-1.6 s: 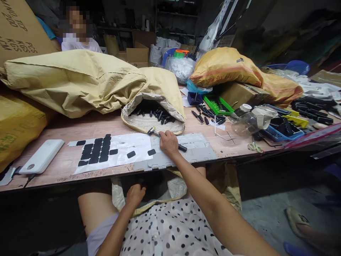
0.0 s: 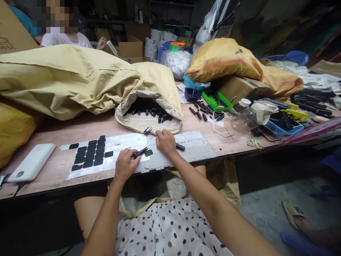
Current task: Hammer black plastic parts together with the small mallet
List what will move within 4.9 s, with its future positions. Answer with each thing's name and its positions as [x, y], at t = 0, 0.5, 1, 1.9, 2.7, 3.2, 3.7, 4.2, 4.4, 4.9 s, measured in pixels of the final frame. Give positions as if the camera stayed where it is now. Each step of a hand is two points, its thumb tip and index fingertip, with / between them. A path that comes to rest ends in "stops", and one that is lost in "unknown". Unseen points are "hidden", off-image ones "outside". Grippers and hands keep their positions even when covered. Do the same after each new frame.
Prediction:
small mallet with black handle: [161, 138] [160, 143] [151, 156] [170, 135] [170, 136] [169, 135] [166, 139] stops
black plastic part: [140, 152] [141, 151] [140, 152] [142, 148] [147, 180] hidden hidden hidden hidden hidden
black plastic part: hidden hidden hidden hidden hidden hidden hidden hidden [152, 122] [139, 153]
left hand: [137, 155]/[138, 153] [139, 154]/[140, 152] [139, 154]/[140, 154] [138, 150]/[140, 152] [143, 182]/[143, 184] [147, 194]/[147, 193] [162, 153]/[161, 158] [158, 121]/[157, 120] [151, 125]/[150, 124] [137, 155]/[137, 153]
right hand: [157, 136]/[156, 134] [156, 142]/[153, 136] [152, 159]/[146, 152] [167, 133]/[164, 131] [166, 134]/[163, 131] [166, 134]/[163, 131] [161, 137]/[160, 136] [160, 138]/[160, 136] [160, 137]/[160, 135] [162, 137]/[158, 134]

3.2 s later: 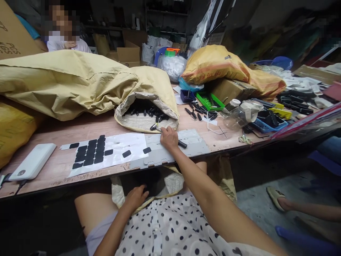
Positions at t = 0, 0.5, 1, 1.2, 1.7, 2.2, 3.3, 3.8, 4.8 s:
small mallet with black handle: [166, 135] [164, 138] [164, 139] [164, 139] [164, 138] [149, 153] [161, 136] stops
black plastic part: hidden hidden hidden [150, 122] [138, 153] [137, 153] [139, 152] [137, 151] hidden
left hand: [146, 192]/[146, 192] [160, 150]/[159, 155] [156, 121]/[155, 121] [149, 125]/[148, 124] [136, 154]/[136, 152] [137, 155]/[137, 153] [136, 154]/[136, 153] [131, 151]/[132, 160] [144, 187]/[145, 185]
right hand: [163, 134]/[161, 131] [159, 137]/[158, 136] [158, 137]/[158, 136] [158, 137]/[158, 135] [159, 136]/[156, 133] [150, 156]/[143, 150] [157, 133]/[154, 130] stops

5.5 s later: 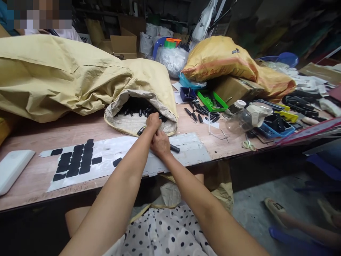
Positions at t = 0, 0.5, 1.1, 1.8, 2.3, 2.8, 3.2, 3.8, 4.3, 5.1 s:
small mallet with black handle: [158, 140] [158, 138] [152, 145] [143, 159] [161, 136] [160, 138] stops
left hand: [160, 120]/[161, 118] [128, 156]/[129, 152] [129, 160]/[128, 159] [128, 161]/[128, 159] [128, 160]/[128, 159] [123, 156]/[125, 161] [120, 160]/[122, 168] [139, 196]/[141, 195] [161, 122]/[160, 122] [129, 153]/[124, 156]
right hand: [153, 138]/[151, 135] [153, 138]/[151, 134] [151, 145]/[144, 139] [146, 160]/[137, 153] [157, 134]/[152, 130] [156, 135]/[152, 131] [156, 135]/[152, 131] [155, 136]/[151, 131] stops

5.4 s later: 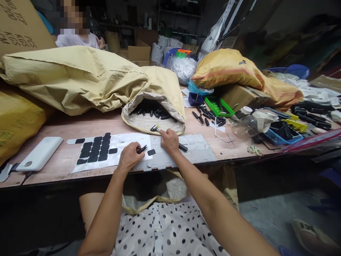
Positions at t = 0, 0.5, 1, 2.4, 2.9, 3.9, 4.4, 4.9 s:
small mallet with black handle: [167, 137] [168, 138] [150, 156] [169, 136] [169, 136] [169, 136] [170, 140] [170, 140]
left hand: [140, 151]/[139, 151] [140, 154]/[140, 154] [140, 156]/[139, 156] [137, 154]/[137, 157] [135, 152]/[135, 159] [137, 111]/[137, 110] [141, 104]/[138, 103] [151, 108]/[146, 108]
right hand: [163, 136]/[160, 132] [165, 135]/[160, 131] [153, 159]/[144, 152] [167, 134]/[164, 131] [166, 134]/[163, 130] [166, 135]/[163, 132] [166, 138]/[163, 134] [166, 139]/[163, 134]

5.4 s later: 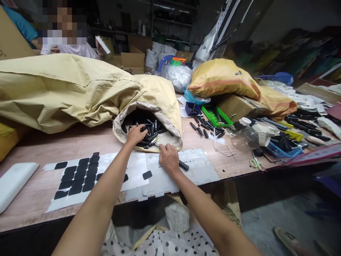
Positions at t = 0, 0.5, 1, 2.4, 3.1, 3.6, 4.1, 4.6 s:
small mallet with black handle: [167, 153] [165, 154] [167, 158] [166, 154] [163, 158] [149, 177] [154, 175] [170, 163]
left hand: [145, 131]/[144, 127] [158, 119]/[153, 117] [172, 127]/[171, 119] [141, 142]/[138, 146] [136, 170]/[137, 167] [137, 172]/[137, 172] stops
right hand: [162, 152]/[159, 147] [160, 154]/[157, 150] [160, 154]/[156, 150] [161, 150]/[158, 147] [160, 158]/[155, 150] [153, 181]/[143, 172] [156, 177]/[147, 168] [168, 161]/[161, 156]

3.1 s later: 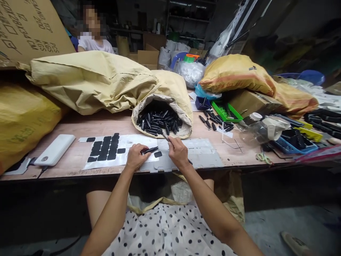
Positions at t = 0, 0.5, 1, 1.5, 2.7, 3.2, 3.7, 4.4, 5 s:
small mallet with black handle: [172, 144] [159, 158] [163, 157] [178, 150] [176, 150] [177, 150] [177, 150] [158, 159] [166, 153]
left hand: [148, 153]/[148, 150] [148, 154]/[148, 154] [148, 154]/[149, 153] [148, 155]/[148, 153] [153, 166]/[151, 167] [143, 128]/[142, 127] [146, 157]/[147, 154] stops
right hand: [169, 143]/[165, 136] [162, 162]/[154, 153] [165, 158]/[158, 151] [175, 148]/[169, 144] [173, 149]/[168, 144] [172, 149]/[168, 144] [173, 148]/[168, 144] [161, 161]/[152, 155] [167, 154]/[159, 147]

